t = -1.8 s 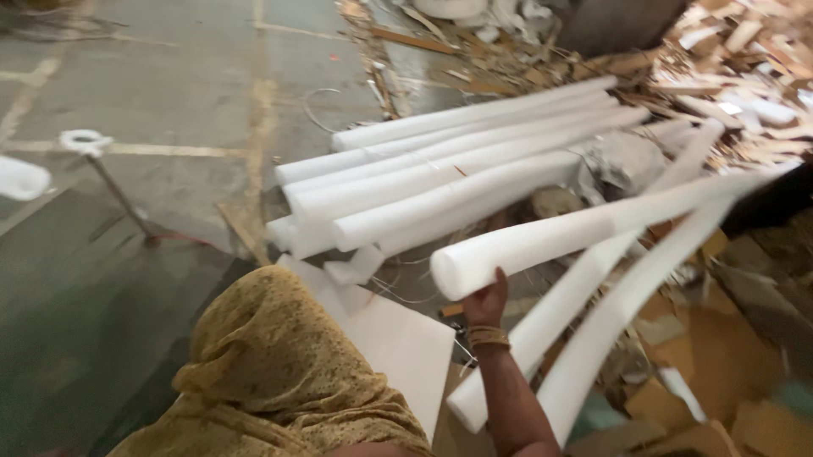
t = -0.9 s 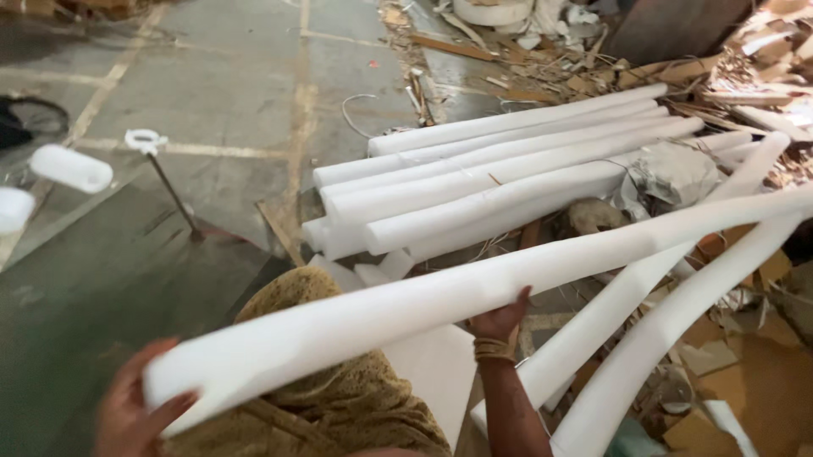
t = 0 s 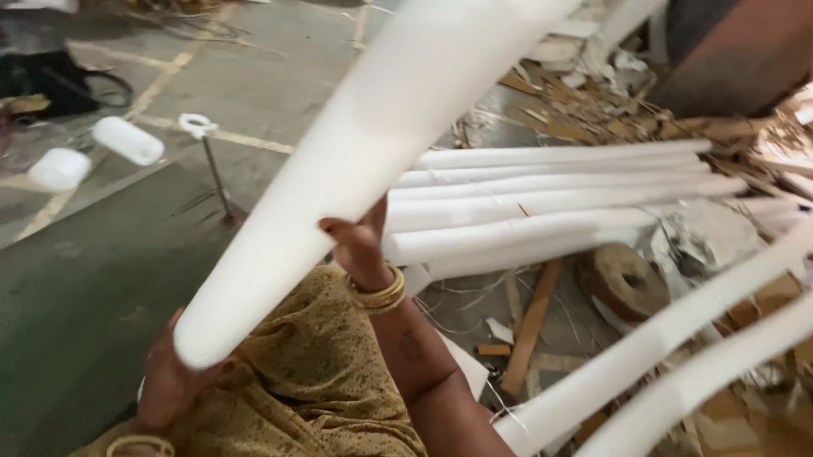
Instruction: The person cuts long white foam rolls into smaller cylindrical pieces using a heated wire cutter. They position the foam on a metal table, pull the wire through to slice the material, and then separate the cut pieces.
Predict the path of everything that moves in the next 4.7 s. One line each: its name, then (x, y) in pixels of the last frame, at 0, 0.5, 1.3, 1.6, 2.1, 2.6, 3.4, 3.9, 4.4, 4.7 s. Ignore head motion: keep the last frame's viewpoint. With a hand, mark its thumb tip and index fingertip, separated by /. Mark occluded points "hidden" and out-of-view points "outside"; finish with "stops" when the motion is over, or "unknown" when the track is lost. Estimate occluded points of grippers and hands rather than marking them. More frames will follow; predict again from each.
long white foam tube: (356, 152) (78, 183) (21, 62) (73, 65) (80, 54) (61, 53) (6, 68) outside outside outside
left hand: (233, 358)/(195, 305) (165, 328)/(99, 263) (136, 306)/(30, 255) (133, 286)/(39, 236) (122, 250)/(39, 199) (107, 231)/(22, 183) (55, 218)/outside (10, 223)/outside (13, 212)/outside (28, 199)/outside
right hand: (313, 224)/(323, 196) (166, 295)/(155, 228) (105, 373)/(119, 316) (99, 349)/(119, 297) (88, 316)/(114, 269) (82, 299)/(107, 265) (53, 300)/(79, 264) (8, 311)/(37, 268) (15, 304)/(47, 256) (35, 290)/(62, 243)

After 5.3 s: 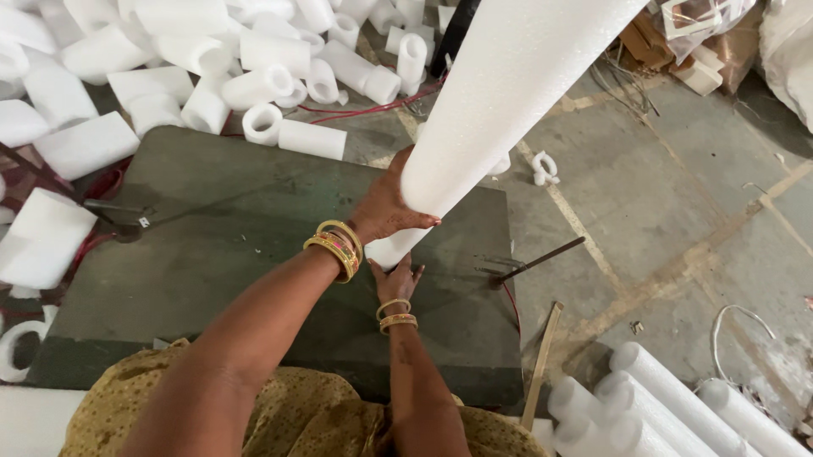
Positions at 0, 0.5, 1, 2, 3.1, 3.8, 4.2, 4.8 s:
long white foam tube: (495, 102) (522, 111) (496, 110) (377, 47) outside outside outside outside
left hand: (441, 228)/(418, 144) (461, 231)/(439, 148) (442, 228)/(419, 142) (396, 145)/(356, 63) outside outside outside outside
right hand: (365, 254)/(409, 237) (384, 255)/(425, 245) (366, 268)/(407, 251) (325, 297)/(345, 266) (320, 402)/(373, 308) outside/(18, 296) outside/(60, 432) outside/(258, 350)

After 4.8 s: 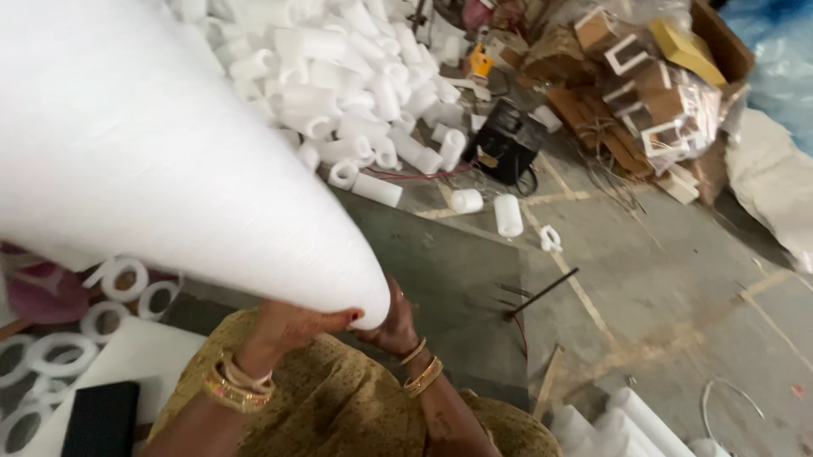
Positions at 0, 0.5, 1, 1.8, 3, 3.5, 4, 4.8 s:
long white foam tube: (191, 171) (485, 160) (519, 174) (521, 165) (442, 143) (452, 148) (474, 161) (504, 172)
left hand: (358, 323)/(337, 252) (459, 288)/(458, 213) (469, 294)/(478, 232) (469, 253)/(470, 198) (426, 215)/(420, 169) (444, 218)/(433, 172) (467, 221)/(455, 175) (489, 230)/(478, 183)
right hand: (348, 329)/(373, 272) (395, 314)/(438, 283) (411, 305)/(452, 292) (408, 273)/(435, 267) (370, 253)/(402, 241) (385, 254)/(416, 244) (405, 260)/(436, 255) (423, 267)/(454, 264)

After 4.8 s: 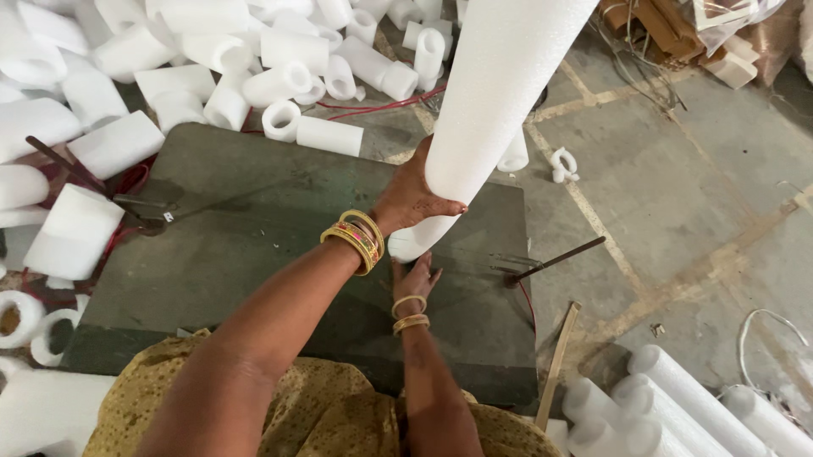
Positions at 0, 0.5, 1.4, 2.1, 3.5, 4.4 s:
long white foam tube: (489, 102) (470, 99) (392, 93) (6, 194) outside outside
left hand: (465, 212)/(446, 132) (452, 211)/(433, 131) (413, 178)/(385, 101) (124, 262)/(111, 218) (15, 411)/(36, 377) outside/(78, 394)
right hand: (389, 249)/(432, 237) (379, 261)/(416, 243) (360, 274)/(385, 245) (347, 352)/(413, 285) (214, 247)/(299, 90) outside/(267, 378)

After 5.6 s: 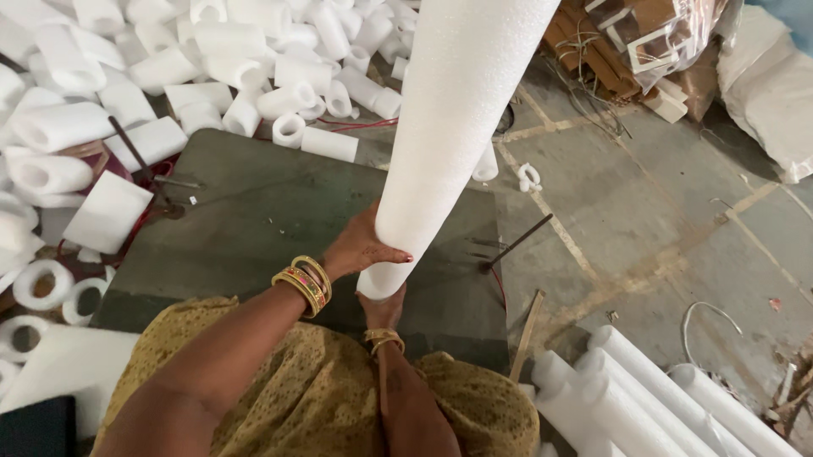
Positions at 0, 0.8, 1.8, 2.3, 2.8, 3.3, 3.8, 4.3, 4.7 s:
long white foam tube: (445, 127) (421, 116) (372, 108) (411, 115) (457, 123) (447, 119) (415, 113) (393, 104) (345, 66)
left hand: (411, 262)/(403, 196) (407, 200)/(391, 148) (380, 179)/(361, 135) (415, 175)/(395, 132) (446, 181)/(427, 136) (439, 180)/(423, 133) (416, 171)/(399, 123) (400, 164)/(380, 120) (363, 96)/(344, 58)
right hand: (353, 283)/(403, 263) (350, 243)/(388, 228) (329, 234)/(368, 216) (356, 230)/(394, 218) (380, 230)/(420, 221) (379, 235)/(415, 229) (365, 241)/(395, 225) (354, 244)/(378, 224) (391, 241)/(403, 242)

